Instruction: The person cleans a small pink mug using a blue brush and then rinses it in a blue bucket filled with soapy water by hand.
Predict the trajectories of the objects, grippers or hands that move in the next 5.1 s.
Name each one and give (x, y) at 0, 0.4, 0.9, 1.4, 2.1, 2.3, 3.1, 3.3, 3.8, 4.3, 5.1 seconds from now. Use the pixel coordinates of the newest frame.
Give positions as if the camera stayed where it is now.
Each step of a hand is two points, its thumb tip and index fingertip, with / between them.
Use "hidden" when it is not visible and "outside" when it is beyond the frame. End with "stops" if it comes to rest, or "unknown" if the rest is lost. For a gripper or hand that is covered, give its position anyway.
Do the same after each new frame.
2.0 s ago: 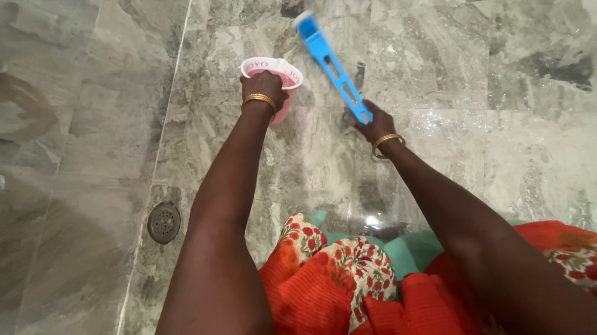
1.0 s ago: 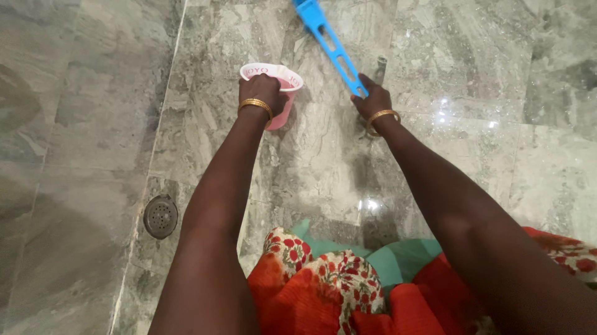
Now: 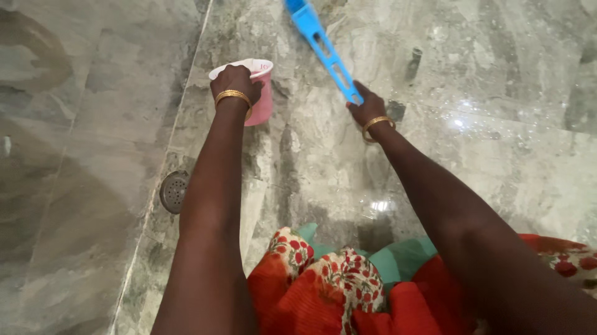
small pink mug with white rim: (250, 88) (247, 105) (243, 114) (243, 99) (282, 83) (278, 84) (264, 89) (288, 81) (344, 67) (383, 79) (402, 40)
long-handled blue brush: (324, 48) (324, 45) (267, 68) (306, 53) (359, 57) (386, 47) (313, 42) (355, 34) (426, 49) (423, 54) (467, 46)
left hand: (263, 86)/(248, 82) (258, 98)/(244, 95) (252, 107)/(236, 99) (254, 100)/(242, 97) (288, 84)/(281, 81) (287, 86)/(278, 82) (276, 89)/(265, 83) (299, 85)/(289, 79) (354, 79)/(344, 74) (399, 96)/(390, 82) (414, 59)/(402, 50)
right hand: (348, 104)/(356, 80) (339, 87)/(350, 66) (297, 101)/(299, 81) (332, 99)/(339, 80) (372, 114)/(385, 96) (373, 101)/(396, 81) (338, 81)/(345, 64) (364, 81)/(374, 66) (422, 112)/(431, 96) (432, 116)/(436, 103) (468, 99)/(475, 86)

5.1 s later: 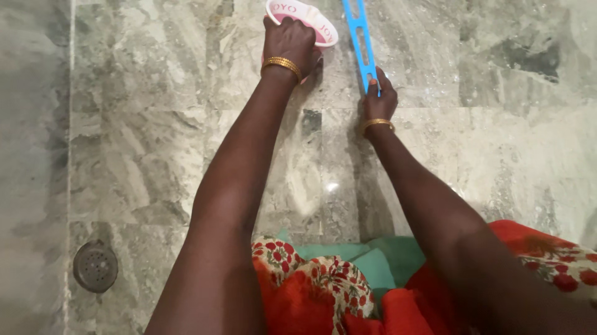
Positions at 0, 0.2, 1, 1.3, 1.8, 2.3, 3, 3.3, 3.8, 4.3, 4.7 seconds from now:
small pink mug with white rim: (300, 35) (314, 28) (372, 38) (383, 49) (384, 58) (384, 57) (439, 70) (453, 71) (449, 76) (443, 82) (453, 57)
long-handled blue brush: (359, 33) (359, 37) (428, 43) (418, 51) (431, 50) (486, 66) (492, 75) (501, 52) (517, 34) (584, 35) (519, 35)
left hand: (316, 51)/(304, 45) (330, 44)/(317, 36) (384, 57)/(372, 45) (395, 66)/(382, 55) (394, 74)/(383, 60) (394, 76)/(383, 64) (441, 89)/(430, 81) (453, 97)/(441, 85) (451, 106)/(438, 91) (441, 110)/(428, 99) (459, 85)/(454, 79)
right hand: (372, 79)/(375, 66) (367, 92)/(370, 80) (439, 105)/(444, 94) (430, 112)/(432, 102) (435, 117)/(440, 110) (472, 121)/(476, 115) (485, 126)/(487, 120) (490, 113)/(494, 107) (476, 108)/(479, 100) (513, 107)/(518, 101) (491, 116)/(495, 109)

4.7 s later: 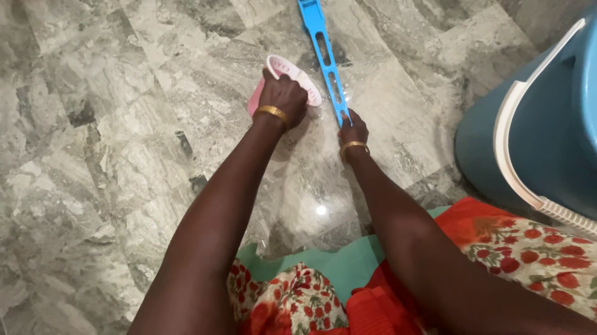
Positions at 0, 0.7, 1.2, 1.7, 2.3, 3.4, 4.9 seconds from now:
small pink mug with white rim: (283, 89) (251, 57) (290, 81) (299, 78) (308, 87) (261, 90) (211, 115)
long-handled blue brush: (326, 58) (328, 78) (321, 54) (355, 52) (448, 79) (357, 25) (229, 95)
left hand: (299, 106)/(294, 104) (279, 63)/(279, 63) (318, 95)/(317, 97) (316, 100)/(309, 93) (323, 110)/(316, 104) (280, 105)/(272, 102) (233, 116)/(224, 112)
right hand: (345, 116)/(346, 110) (354, 132)/(353, 129) (347, 109)/(354, 110) (350, 111)/(363, 111) (381, 120)/(384, 127) (358, 64)/(367, 50) (283, 123)/(282, 119)

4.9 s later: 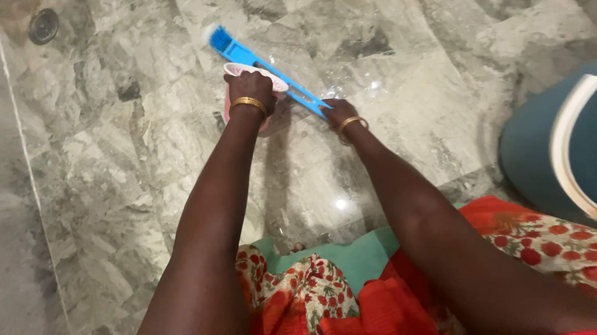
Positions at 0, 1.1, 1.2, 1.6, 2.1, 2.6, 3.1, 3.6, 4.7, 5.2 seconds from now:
small pink mug with white rim: (252, 95) (146, 124) (139, 124) (146, 114) (173, 108) (173, 105) (235, 113) (225, 88) (219, 93) (239, 86)
long-handled blue brush: (270, 75) (246, 109) (244, 104) (223, 132) (321, 48) (351, 32) (267, 71) (292, 60) (295, 69) (341, 55)
left hand: (273, 97)/(265, 93) (179, 121)/(167, 117) (173, 122)/(162, 119) (175, 117)/(161, 114) (198, 116)/(182, 114) (198, 116)/(184, 112) (257, 119)/(248, 112) (258, 93)/(256, 89) (243, 99)/(242, 97) (265, 86)/(264, 85)
right hand: (321, 106)/(321, 102) (303, 127)/(303, 123) (299, 125)/(299, 121) (280, 142)/(280, 135) (346, 87)/(348, 81) (362, 72)/(367, 60) (314, 111)/(313, 96) (330, 105)/(334, 90) (336, 120)/(336, 113) (365, 110)/(366, 106)

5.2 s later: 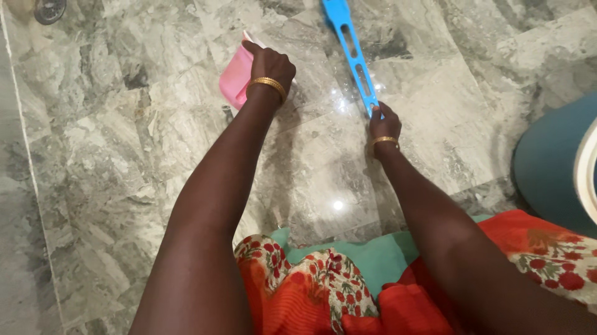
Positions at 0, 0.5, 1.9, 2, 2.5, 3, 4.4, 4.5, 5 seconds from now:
small pink mug with white rim: (250, 73) (264, 56) (289, 68) (288, 67) (298, 70) (315, 71) (254, 78) (245, 75) (184, 88)
long-handled blue brush: (353, 50) (348, 58) (398, 52) (379, 60) (407, 55) (389, 65) (348, 58) (334, 68) (290, 86)
left hand: (276, 75)/(274, 74) (300, 67)/(296, 62) (308, 85)/(300, 76) (307, 83)/(300, 75) (320, 85)/(314, 74) (333, 82)/(331, 74) (281, 77)/(281, 78) (275, 76)/(275, 78) (220, 91)/(219, 90)
right hand: (373, 107)/(374, 103) (382, 117)/(383, 114) (409, 114)/(407, 115) (402, 122)/(403, 121) (436, 118)/(429, 120) (430, 124)/(431, 123) (388, 116)/(386, 116) (383, 117)/(382, 117) (343, 124)/(346, 121)

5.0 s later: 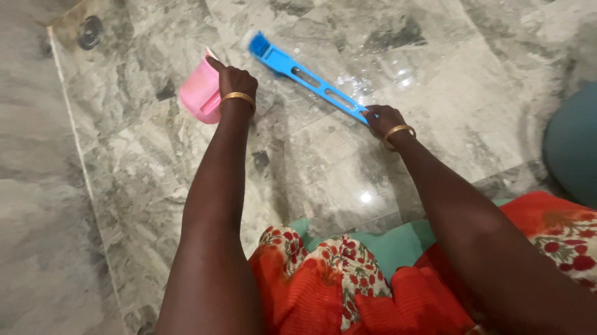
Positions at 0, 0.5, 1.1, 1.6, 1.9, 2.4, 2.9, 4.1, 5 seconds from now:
small pink mug with white rim: (210, 89) (168, 111) (145, 131) (156, 111) (184, 104) (227, 71) (247, 75) (277, 75) (295, 83)
long-handled blue brush: (309, 79) (271, 101) (227, 137) (250, 91) (247, 114) (320, 49) (319, 53) (395, 26) (357, 47)
left hand: (242, 90)/(241, 89) (198, 113)/(197, 111) (175, 133)/(175, 122) (187, 113)/(185, 109) (208, 110)/(206, 107) (232, 97)/(233, 96) (253, 92)/(254, 90) (291, 92)/(282, 87) (317, 94)/(304, 86)
right hand: (364, 113)/(367, 110) (327, 119)/(327, 116) (280, 152)/(281, 139) (287, 130)/(295, 121) (294, 147)/(300, 133) (336, 107)/(346, 99) (344, 112)/(353, 103) (397, 92)/(407, 88) (373, 115)/(383, 109)

